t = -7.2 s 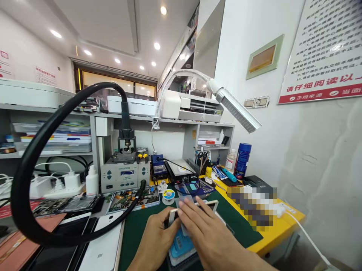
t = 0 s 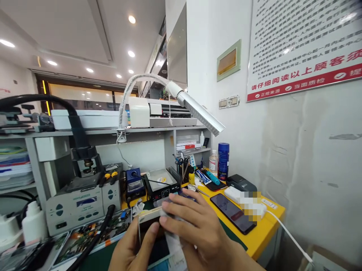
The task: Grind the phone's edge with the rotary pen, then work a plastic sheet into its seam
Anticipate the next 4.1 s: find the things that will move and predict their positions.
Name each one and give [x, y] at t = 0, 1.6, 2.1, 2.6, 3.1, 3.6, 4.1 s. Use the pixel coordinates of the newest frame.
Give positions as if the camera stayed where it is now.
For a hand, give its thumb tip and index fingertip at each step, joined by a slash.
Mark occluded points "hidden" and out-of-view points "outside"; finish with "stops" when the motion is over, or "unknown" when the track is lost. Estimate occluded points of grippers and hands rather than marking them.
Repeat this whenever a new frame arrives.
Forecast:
white smartphone: [155, 235] hidden [147, 232] [145, 228] [142, 226] [140, 224] [135, 231]
translucent plastic sheet: [173, 239] hidden hidden [149, 219] [155, 222] [170, 214] [170, 215]
right hand: [177, 231]/[160, 224] [165, 210]/[147, 203] [159, 204]/[145, 195] [158, 219]/[139, 217] [161, 222]/[145, 219] [170, 213]/[158, 203] [173, 215]/[164, 203]

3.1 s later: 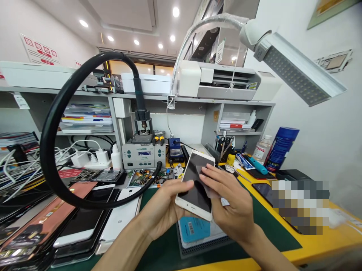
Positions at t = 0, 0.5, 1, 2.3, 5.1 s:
white smartphone: [193, 184] [191, 181] [193, 185] [207, 202] hidden
translucent plastic sheet: [208, 185] [223, 183] [226, 184] [217, 191] [231, 202]
right hand: [212, 187]/[200, 179] [221, 182]/[213, 169] [227, 185]/[222, 171] [229, 209]/[227, 196] [239, 237]/[241, 220]

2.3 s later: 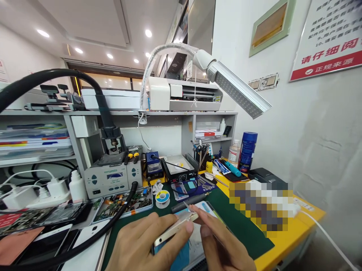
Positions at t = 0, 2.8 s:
translucent plastic sheet: [189, 209] [199, 222]
right hand: [203, 228]/[197, 214] [210, 262]/[205, 246]

